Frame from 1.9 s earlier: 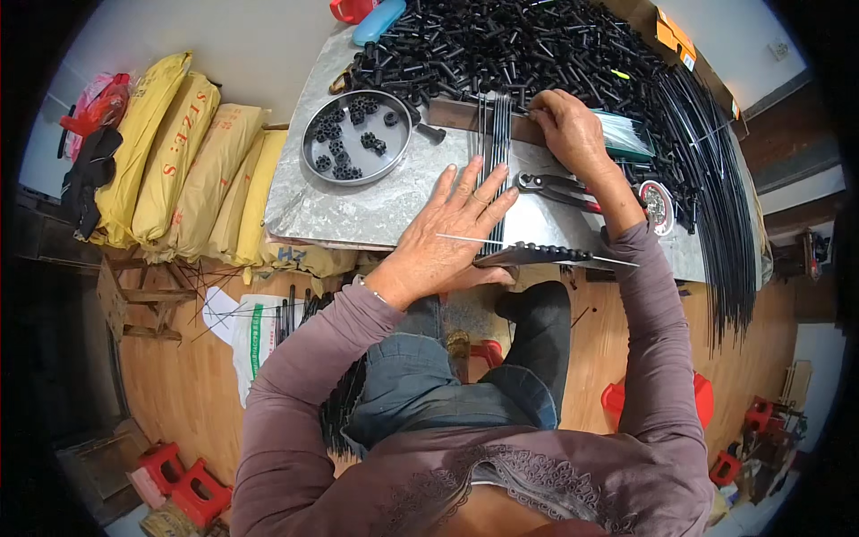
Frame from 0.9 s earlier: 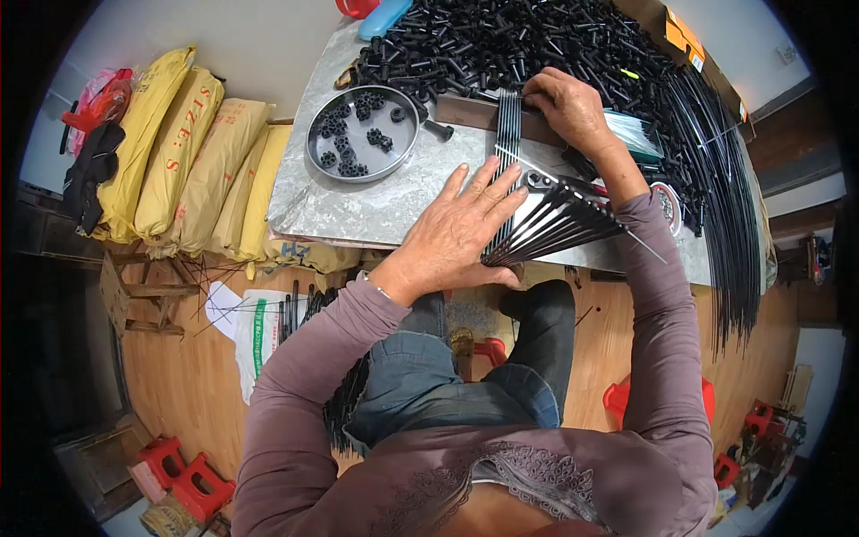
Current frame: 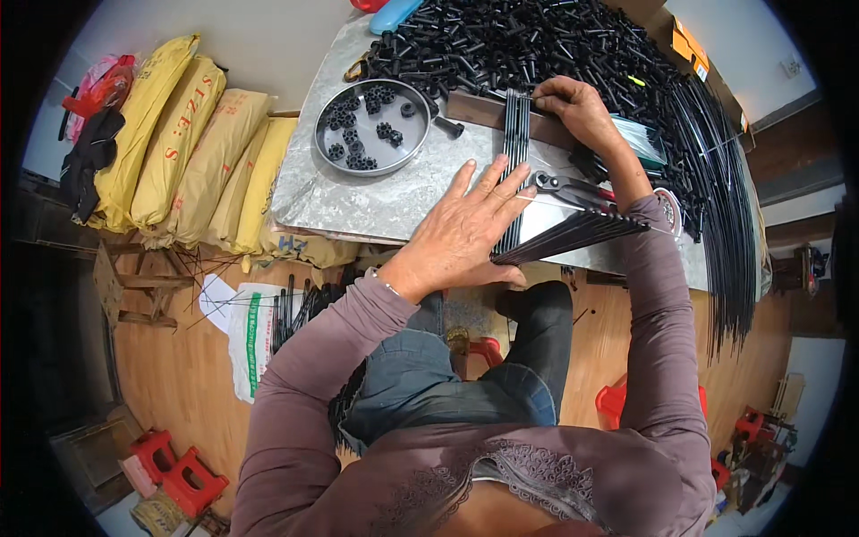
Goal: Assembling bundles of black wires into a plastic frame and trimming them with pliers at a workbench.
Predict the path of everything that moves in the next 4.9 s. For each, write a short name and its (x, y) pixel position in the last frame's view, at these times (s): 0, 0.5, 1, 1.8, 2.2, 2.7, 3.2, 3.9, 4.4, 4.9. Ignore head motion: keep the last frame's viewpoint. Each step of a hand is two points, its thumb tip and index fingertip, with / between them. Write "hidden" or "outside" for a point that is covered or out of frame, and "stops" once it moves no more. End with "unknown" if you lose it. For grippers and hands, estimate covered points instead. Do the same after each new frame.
bundle of black umbrella ribs: (511, 191) (511, 189) (513, 192) (508, 213) (511, 211) (509, 211) (510, 210) (510, 211) hidden hidden
short silver wire: hidden hidden hidden (626, 135) (533, 113) (532, 112) (530, 112) (528, 111) (521, 108) (506, 106)
long silver rod: (596, 195) (599, 192) (603, 196) (556, 236) (565, 243) (566, 252) (567, 251) (566, 255) hidden hidden
right hand: (540, 103)/(535, 96) (537, 92)/(537, 80) (539, 98)/(537, 91) (642, 133)/(643, 129) (575, 118)/(566, 113) (583, 126)/(575, 117) (580, 125)/(573, 118) (572, 116)/(566, 110) (566, 112)/(559, 106) (540, 99)/(533, 92)

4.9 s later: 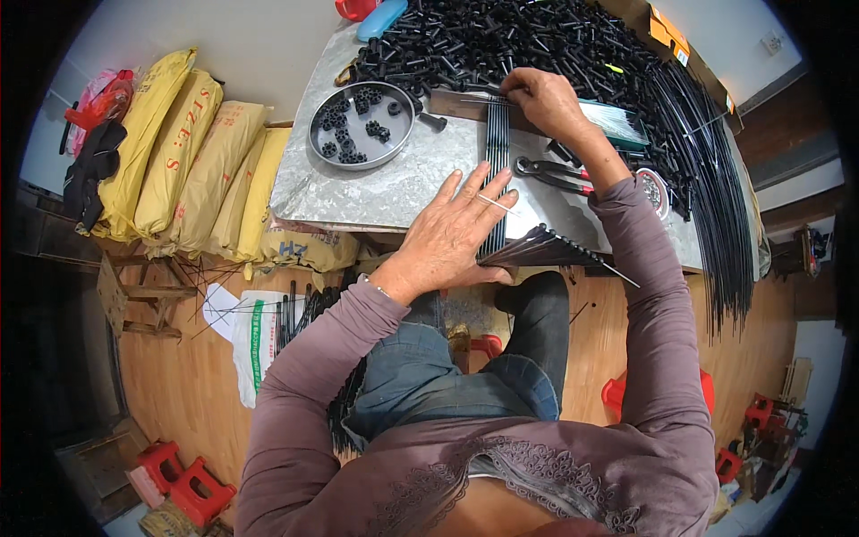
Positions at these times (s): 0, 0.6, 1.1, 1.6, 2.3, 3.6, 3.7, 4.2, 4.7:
bundle of black umbrella ribs: hidden (489, 201) (342, 183) (458, 347) (550, 234) (552, 365) (538, 368) (521, 376) (509, 381)
short silver wire: (493, 94) hidden hidden hidden hidden (553, 302) (547, 289) (526, 276) (524, 296)
short silver wire: (489, 101) hidden hidden hidden hidden (563, 334) (559, 328) (531, 311) (520, 317)
right hand: (519, 91)/(514, 86) (525, 134)/(498, 117) (442, 324)/(426, 312) (483, 378)/(478, 378) (483, 379)/(475, 336) (686, 292)/(632, 236) (714, 343)/(649, 281) (584, 311)/(572, 306) (512, 369)/(500, 347)

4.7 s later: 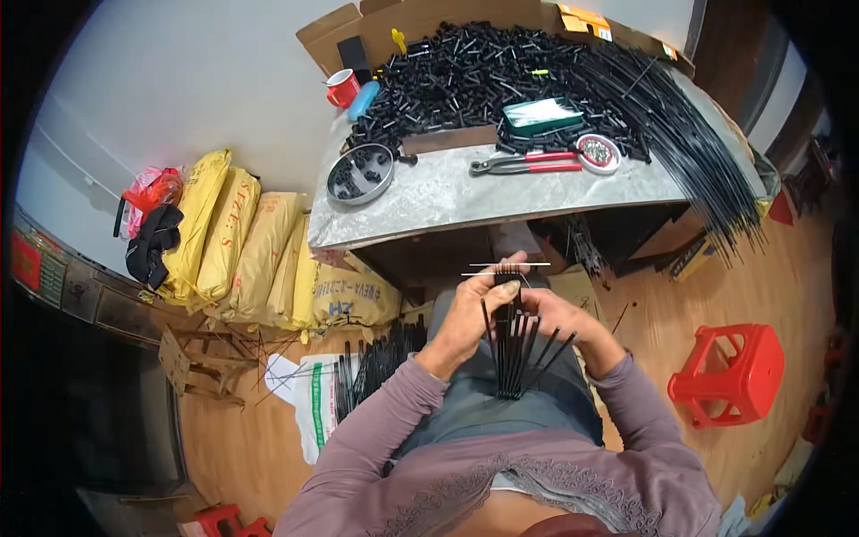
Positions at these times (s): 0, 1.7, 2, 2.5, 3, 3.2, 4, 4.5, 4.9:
bundle of black umbrella ribs: (509, 336) (523, 298) (521, 297) (517, 302) (511, 305) (499, 314) (504, 329) (510, 327) (504, 328)
short silver wire: (509, 264) (528, 257) (525, 254) (523, 253) (519, 243) (503, 247) (525, 259) (534, 257) (525, 257)
short silver wire: (499, 274) (514, 264) (510, 262) (506, 261) (506, 253) (490, 258) (520, 268) (525, 265) (516, 267)
black plastic sleeve: hidden hidden (457, 78) (465, 128) (474, 199) (468, 237) (502, 241) (463, 270) (472, 252)
black plastic sleeve: hidden hidden hidden hidden (453, 182) (441, 228) (475, 227) (452, 242) (453, 251)
left hand: (516, 285)/(527, 271) (553, 62)/(555, 64) (472, 84)/(463, 83) (460, 118)/(452, 112) (477, 182)/(479, 187) (466, 217)/(474, 221) (502, 222)/(509, 224) (480, 241)/(488, 240) (489, 257)/(488, 256)
right hand: (510, 325)/(496, 309) (512, 277)/(495, 282) (510, 276)/(493, 282) (509, 276)/(489, 282) (505, 269)/(491, 273) (492, 277)/(478, 275) (501, 287)/(488, 295) (508, 283)/(490, 284) (501, 284)/(484, 286)

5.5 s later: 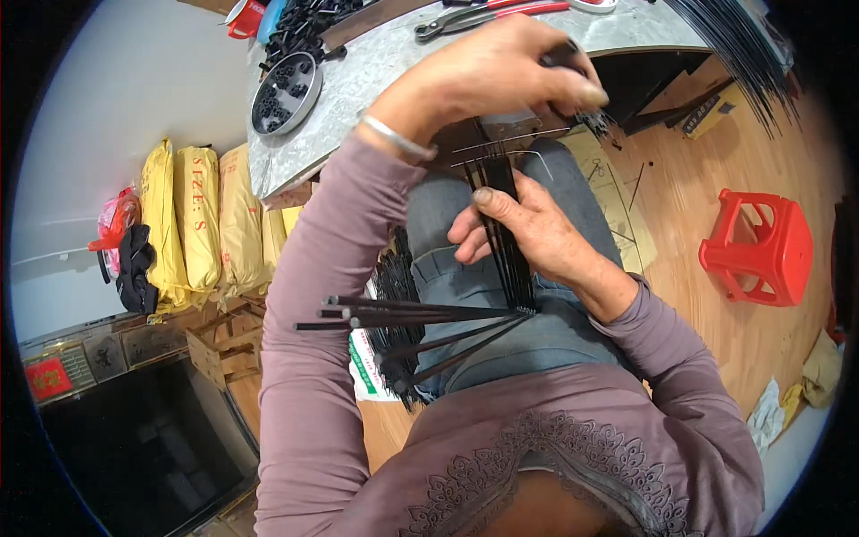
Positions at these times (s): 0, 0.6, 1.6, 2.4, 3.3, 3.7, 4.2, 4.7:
short silver wire: (499, 154) (519, 147) (505, 153) stops
black plastic sleeve: hidden hidden (425, 177) (418, 170) (464, 181) (467, 156) stops
black plastic sleeve: (560, 56) (385, 72) (407, 187) (403, 176) (433, 160) (431, 159) (432, 159) (425, 160)
left hand: (594, 100)/(587, 99) (453, 80)/(455, 85) (452, 169)/(454, 165) (453, 153)/(452, 158) (452, 123)/(470, 121) (456, 121)/(468, 121) (458, 121)/(468, 119) (458, 125)/(458, 113)
right hand: (484, 187)/(469, 182) (500, 178)/(486, 188) (497, 186)/(477, 190) (494, 187)/(483, 192) (496, 183)/(478, 184) stops

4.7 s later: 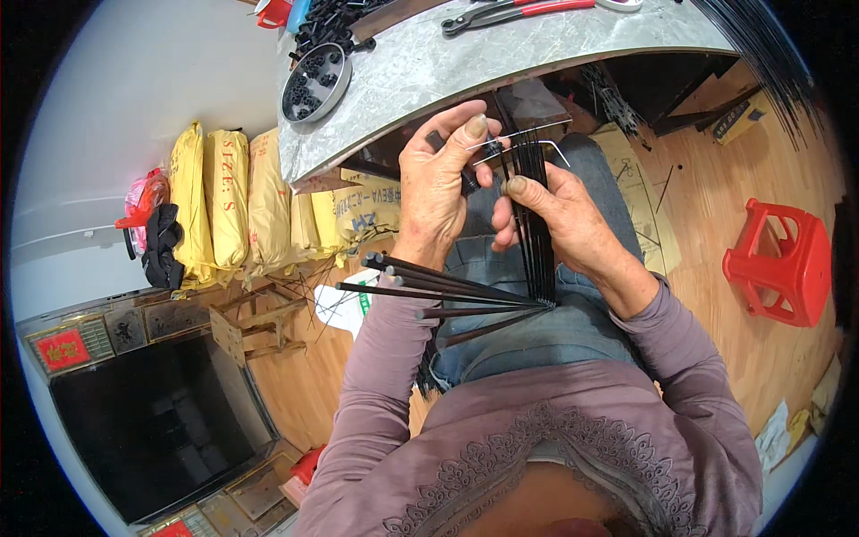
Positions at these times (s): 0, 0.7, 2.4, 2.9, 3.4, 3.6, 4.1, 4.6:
short silver wire: (525, 130) (524, 129) (526, 130) (511, 128) (505, 138) (499, 139) (514, 139) (501, 140)
short silver wire: (523, 144) (524, 142) (526, 144) (520, 136) (513, 143) (513, 143) (498, 161) (501, 155)
black plastic sleeve: (489, 145) (486, 138) (485, 137) (479, 136) (470, 145) (476, 147) (482, 149) hidden
black plastic sleeve: (447, 153) (443, 156) (447, 170) (459, 191) (455, 199) (455, 198) (459, 156) (462, 111)
left hand: (480, 120)/(481, 108) (475, 117)/(478, 102) (492, 158)/(486, 149) (481, 158)/(482, 141) (480, 165)/(478, 148) (486, 172)/(485, 151) (467, 160)/(470, 150) (474, 97)/(490, 81)
right hand: (512, 179)/(497, 179) (516, 174)/(502, 181) (506, 186)/(503, 179) (498, 197)/(496, 207) (489, 205)/(489, 213) (501, 201)/(489, 216) (495, 198)/(490, 166) (491, 189)/(481, 158)

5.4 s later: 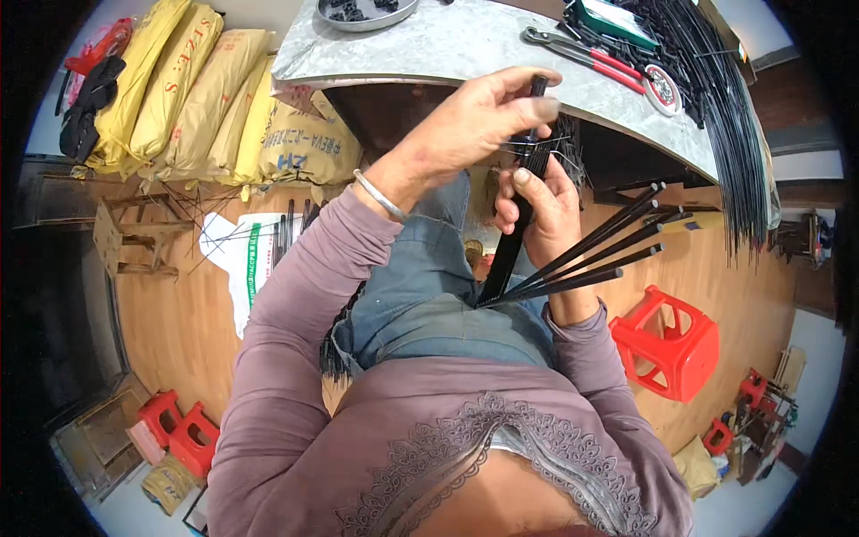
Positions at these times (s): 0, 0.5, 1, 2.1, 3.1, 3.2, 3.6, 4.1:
bundle of black umbrella ribs: (514, 228) (508, 230) (508, 231) (508, 228) (523, 243) (520, 245) (526, 248) (522, 252)
short silver wire: (526, 140) (515, 138) (515, 137) (515, 137) (534, 154) (534, 153) (539, 157) (545, 156)
short silver wire: (542, 146) (537, 144) (538, 144) (538, 146) (556, 160) (554, 162) (558, 169) (560, 170)
black plastic sleeve: (536, 105) (506, 100) (510, 103) (507, 107) (534, 119) (526, 115) (532, 119) (538, 118)
left hand: (556, 109)/(561, 84) (525, 88)/(532, 69) (526, 98)/(538, 64) (520, 152)/(515, 138) (529, 173)/(531, 141) (525, 172)/(526, 138) (527, 180)/(538, 142) (529, 172)/(536, 136)
right hand: (519, 171)/(513, 166) (511, 168)/(503, 164) (514, 166)/(504, 161) (510, 167)/(502, 160) (538, 197)/(513, 207) (522, 185)/(514, 203) (529, 198)/(503, 208) (519, 197)/(525, 218)

